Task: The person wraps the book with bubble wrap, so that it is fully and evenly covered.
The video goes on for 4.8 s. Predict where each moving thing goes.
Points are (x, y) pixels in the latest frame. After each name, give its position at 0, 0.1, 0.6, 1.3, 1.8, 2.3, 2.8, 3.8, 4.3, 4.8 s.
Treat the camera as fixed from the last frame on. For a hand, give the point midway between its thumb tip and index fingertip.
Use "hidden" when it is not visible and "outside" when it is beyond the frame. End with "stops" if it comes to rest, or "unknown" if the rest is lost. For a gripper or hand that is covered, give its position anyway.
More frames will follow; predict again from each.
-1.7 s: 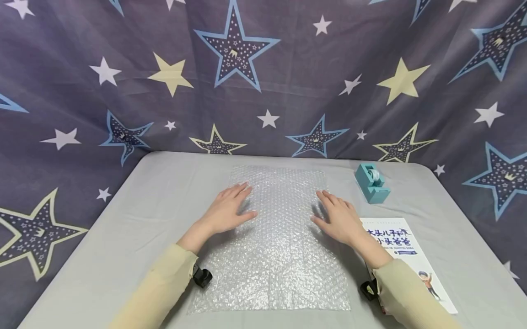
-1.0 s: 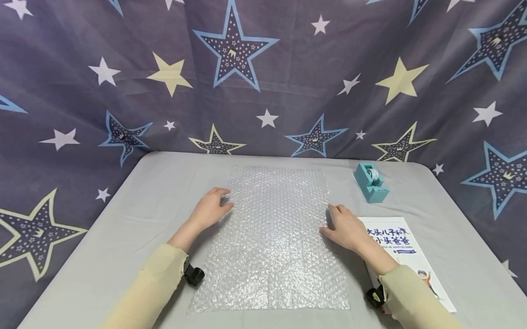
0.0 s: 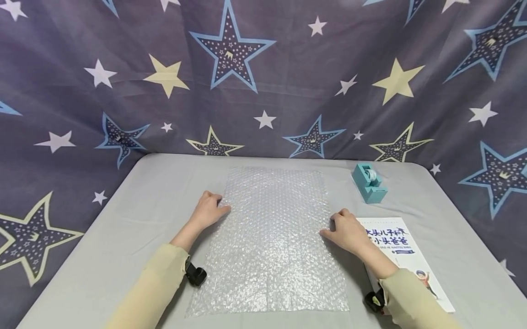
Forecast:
left hand: (221, 201) (220, 201) (218, 200) (217, 200) (214, 203) (211, 206) (209, 206) (209, 215) (209, 219) (208, 223)
right hand: (322, 225) (322, 225) (319, 220) (323, 219) (320, 214) (318, 210) (318, 208) (318, 207) (316, 203) (314, 201)

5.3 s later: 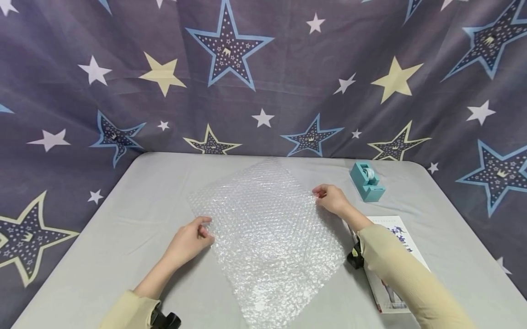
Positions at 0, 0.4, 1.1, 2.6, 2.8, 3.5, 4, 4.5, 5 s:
left hand: (207, 228) (208, 229) (206, 232) (228, 229) (241, 230) (281, 231) (311, 240) (334, 252) (351, 261)
right hand: (310, 196) (309, 196) (305, 196) (316, 198) (322, 200) (340, 210) (355, 215) (369, 220) (387, 229)

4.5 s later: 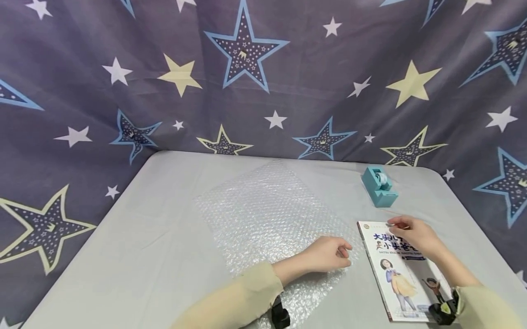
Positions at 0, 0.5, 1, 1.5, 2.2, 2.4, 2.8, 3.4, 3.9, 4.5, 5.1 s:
white illustrated children's book: (408, 268) (408, 268) (408, 268) (408, 268) (407, 268) (407, 268) (408, 267) (403, 267) (403, 262) (388, 247) (366, 237)
left hand: (345, 256) (361, 265) (368, 268) (370, 269) (373, 268) (373, 268) (372, 266) (373, 262) (365, 254) (348, 240) (327, 229)
right hand: (381, 225) (399, 235) (411, 239) (413, 242) (413, 245) unknown

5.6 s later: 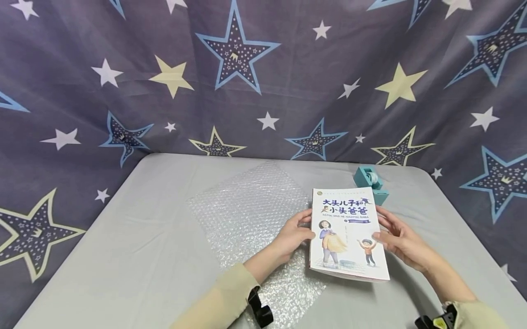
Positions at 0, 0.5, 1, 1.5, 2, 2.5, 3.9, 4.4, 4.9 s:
white illustrated children's book: (347, 230) (330, 226) (314, 223) (298, 222) (287, 217) (277, 211) (269, 214) stops
left hand: (308, 223) (294, 218) (279, 216) (264, 214) (253, 211) (245, 208) (239, 208) stops
right hand: (367, 220) (352, 217) (338, 214) (321, 212) (308, 209) (298, 203) (287, 208) stops

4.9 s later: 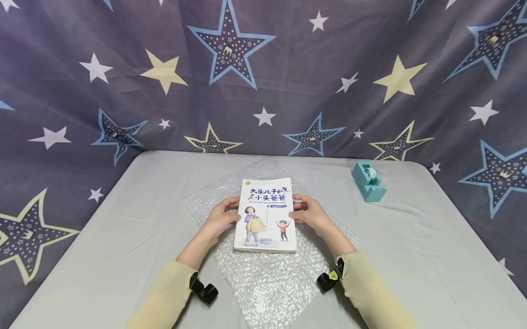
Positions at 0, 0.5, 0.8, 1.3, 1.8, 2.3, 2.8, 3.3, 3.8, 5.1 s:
left hand: (235, 207) (234, 208) (234, 209) (233, 209) (234, 204) (240, 189) (238, 180) (232, 175) stops
right hand: (285, 206) (284, 206) (284, 206) (283, 207) (283, 206) (286, 192) (286, 185) (285, 181) (284, 180) (284, 175)

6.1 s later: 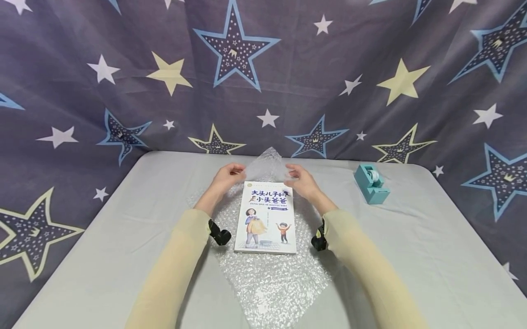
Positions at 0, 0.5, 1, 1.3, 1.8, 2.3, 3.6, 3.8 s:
left hand: (240, 171) (244, 173) (244, 180) (243, 183) (243, 190) (242, 194) (245, 199) (246, 199)
right hand: (280, 174) (279, 178) (278, 183) (278, 186) (280, 191) (279, 195) (278, 199) (278, 199)

